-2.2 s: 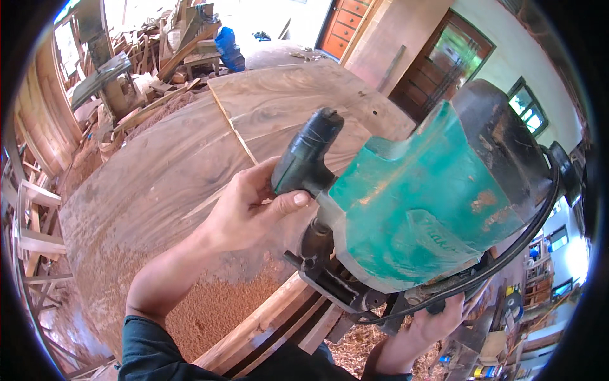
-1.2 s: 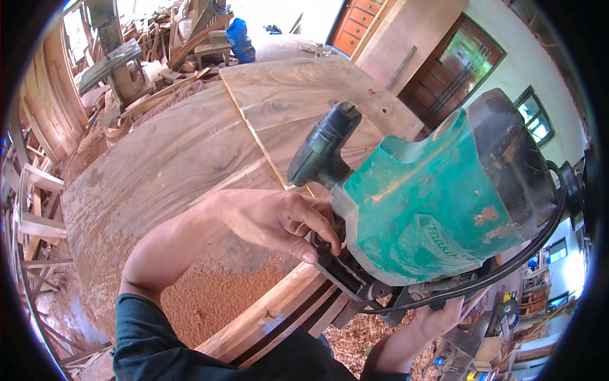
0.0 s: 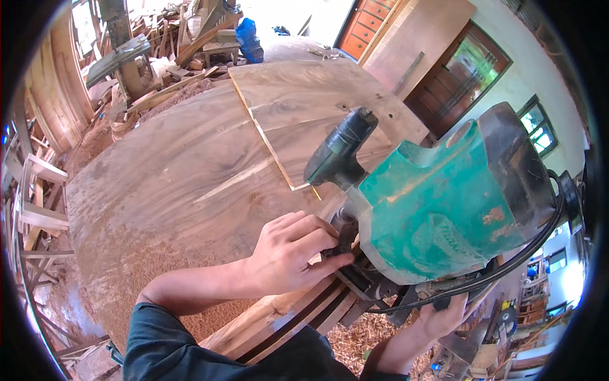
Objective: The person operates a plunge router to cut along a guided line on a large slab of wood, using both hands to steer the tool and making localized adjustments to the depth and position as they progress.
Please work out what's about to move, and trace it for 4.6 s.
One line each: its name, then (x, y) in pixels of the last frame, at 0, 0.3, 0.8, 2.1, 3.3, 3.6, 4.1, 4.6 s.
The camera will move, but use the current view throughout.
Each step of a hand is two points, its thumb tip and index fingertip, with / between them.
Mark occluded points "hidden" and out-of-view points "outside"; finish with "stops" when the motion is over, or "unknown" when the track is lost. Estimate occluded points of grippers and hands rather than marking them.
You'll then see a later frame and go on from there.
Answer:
green plunge router: (438, 210) (437, 208) (442, 209) (440, 211) (429, 202) (429, 202) (408, 205) (440, 211)
left hand: (342, 261)/(332, 243) (309, 257)/(316, 236) (316, 252)/(325, 240) (316, 254)/(323, 236) (318, 254)/(327, 245) (300, 257)/(302, 246) (303, 250)/(316, 240) (362, 150)/(346, 122)
right hand: (451, 287)/(492, 268) (455, 285)/(490, 269) (475, 286)/(493, 266) (469, 288)/(491, 269) (452, 276)/(491, 249) (450, 276)/(490, 249) (445, 278)/(486, 247) (454, 280)/(493, 252)

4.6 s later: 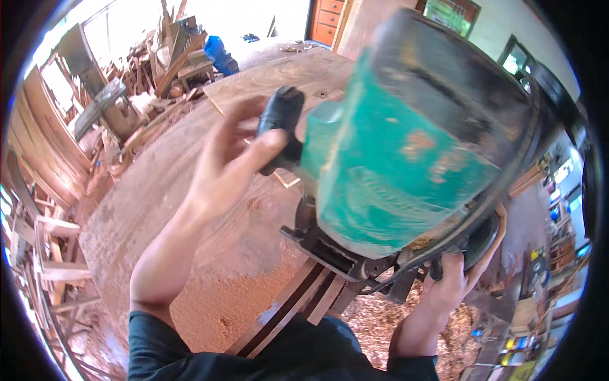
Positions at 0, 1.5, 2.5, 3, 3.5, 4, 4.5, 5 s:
green plunge router: (404, 167) (408, 159) (424, 159) (429, 160) (425, 160) (407, 166) (358, 167) (313, 174)
left hand: (290, 127)/(279, 105) (304, 126)/(298, 117) (303, 126)/(297, 119) (308, 126)/(298, 117) (309, 128)/(300, 114) (298, 125)/(295, 112) (284, 123)/(288, 109) (251, 130)/(251, 122)
right hand: (450, 243)/(493, 201) (457, 256)/(493, 210) (492, 261)/(506, 229) (510, 214)/(508, 187) (487, 194)/(487, 167) (430, 196)/(428, 165) (399, 217)/(392, 194) (406, 212)/(399, 203)

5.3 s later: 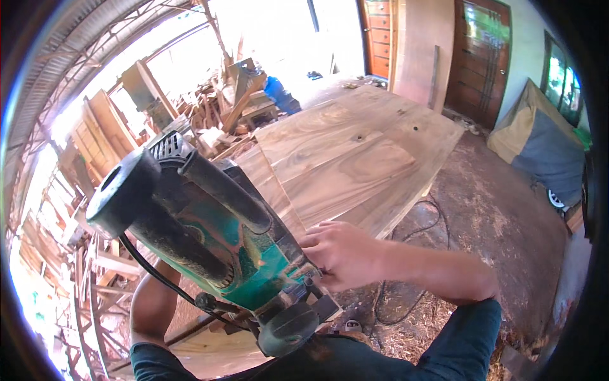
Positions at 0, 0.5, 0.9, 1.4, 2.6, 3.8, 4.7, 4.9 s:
green plunge router: (219, 248) (204, 249) (235, 238) (282, 219) (288, 225) (291, 223) (270, 233) (271, 233)
left hand: (215, 195)/(220, 186) (215, 193)/(219, 184) (223, 190)/(227, 179) (233, 190)/(238, 176) (248, 188)/(260, 173) (249, 187)/(259, 168) (232, 196)/(242, 182) (233, 197)/(243, 182)
right hand: (306, 274)/(307, 264) (300, 273)/(304, 265) (309, 276)/(308, 266) (330, 271)/(319, 259) (333, 290)/(354, 283) (327, 289)/(351, 280) (300, 308)/(337, 296) (300, 310)/(332, 301)

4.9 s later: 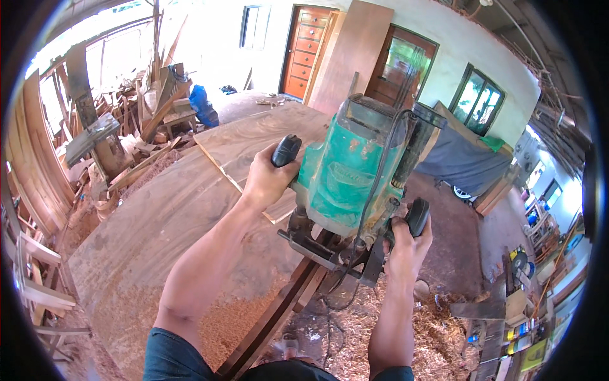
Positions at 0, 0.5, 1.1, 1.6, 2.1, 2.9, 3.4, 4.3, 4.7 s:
green plunge router: (354, 181) (353, 180) (346, 193) (345, 193) (346, 191) (347, 192) (349, 191) (343, 200) (347, 196)
left hand: (296, 164)/(293, 155) (298, 162)/(297, 153) (287, 173)/(285, 166) (287, 172)/(287, 162) (290, 173)/(290, 160) (274, 219)/(269, 207) (300, 241)/(295, 244) (295, 253)/(291, 250) (299, 245)/(291, 245)
right hand: (398, 216)/(408, 207) (398, 215)/(406, 209) (395, 234)/(406, 222) (393, 233)/(403, 224) (392, 227)/(402, 219) (392, 228)/(399, 226) (394, 228)/(402, 223) (392, 240)/(399, 237) (392, 237)/(400, 229)

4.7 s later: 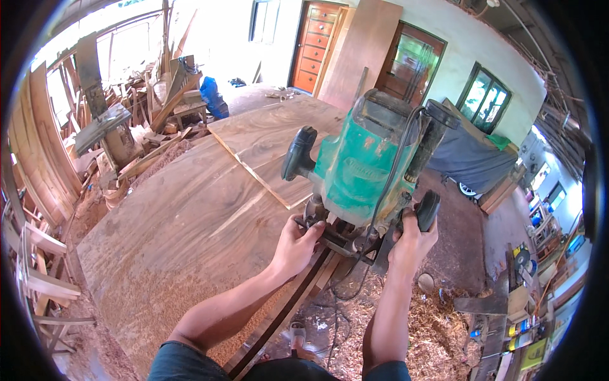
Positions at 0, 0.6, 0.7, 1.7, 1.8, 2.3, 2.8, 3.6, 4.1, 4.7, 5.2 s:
green plunge router: (367, 173) (374, 165) (374, 164) (378, 159) (378, 158) (382, 155) (384, 151) (384, 148) (382, 153) (376, 164) (373, 164)
left hand: (322, 220)/(313, 222) (330, 212)/(321, 212) (330, 210)/(321, 211) (339, 200)/(327, 202) (340, 200)/(327, 202) (342, 196)/(331, 198) (347, 190)/(335, 193) (346, 193)/(337, 194) (341, 200)/(332, 203) (322, 205)/(310, 203) (327, 146)/(319, 143)
right hand: (409, 211)/(415, 205) (412, 198)/(416, 195) (412, 197)/(416, 194) (413, 186)/(417, 185) (414, 185)/(418, 185) (415, 181)/(419, 181) (417, 177)/(421, 176) (417, 174)/(420, 174) (417, 182)/(420, 182) (415, 196)/(419, 195) (412, 197)/(417, 195)

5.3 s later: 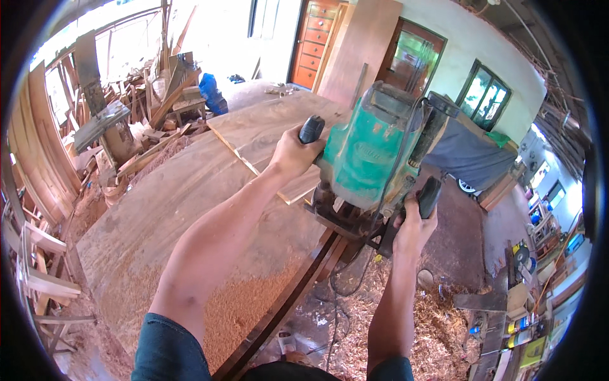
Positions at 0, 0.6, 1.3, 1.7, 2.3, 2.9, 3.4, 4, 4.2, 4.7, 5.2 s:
green plunge router: (373, 160) (366, 168) (362, 173) (355, 181) (346, 197) (343, 203) (361, 171) (362, 174) (355, 188) (349, 203) (346, 204)
left hand: (323, 142)/(317, 139) (314, 151)/(310, 147) (308, 154)/(303, 152) (300, 162)/(295, 159) (286, 175)/(282, 171) (281, 177)/(278, 168) (311, 151)/(306, 145) (308, 155)/(303, 150) (294, 168)/(290, 158) (283, 177)/(278, 163) (280, 177)/(277, 173)
right hand: (411, 193)/(415, 193) (408, 204)/(413, 204) (404, 213)/(411, 211) (401, 224)/(408, 222) (397, 244)/(406, 239) (392, 249)/(404, 244) (405, 208)/(411, 209) (405, 212)/(411, 212) (400, 231)/(406, 230) (395, 251)/(403, 250) (390, 254)/(399, 255)

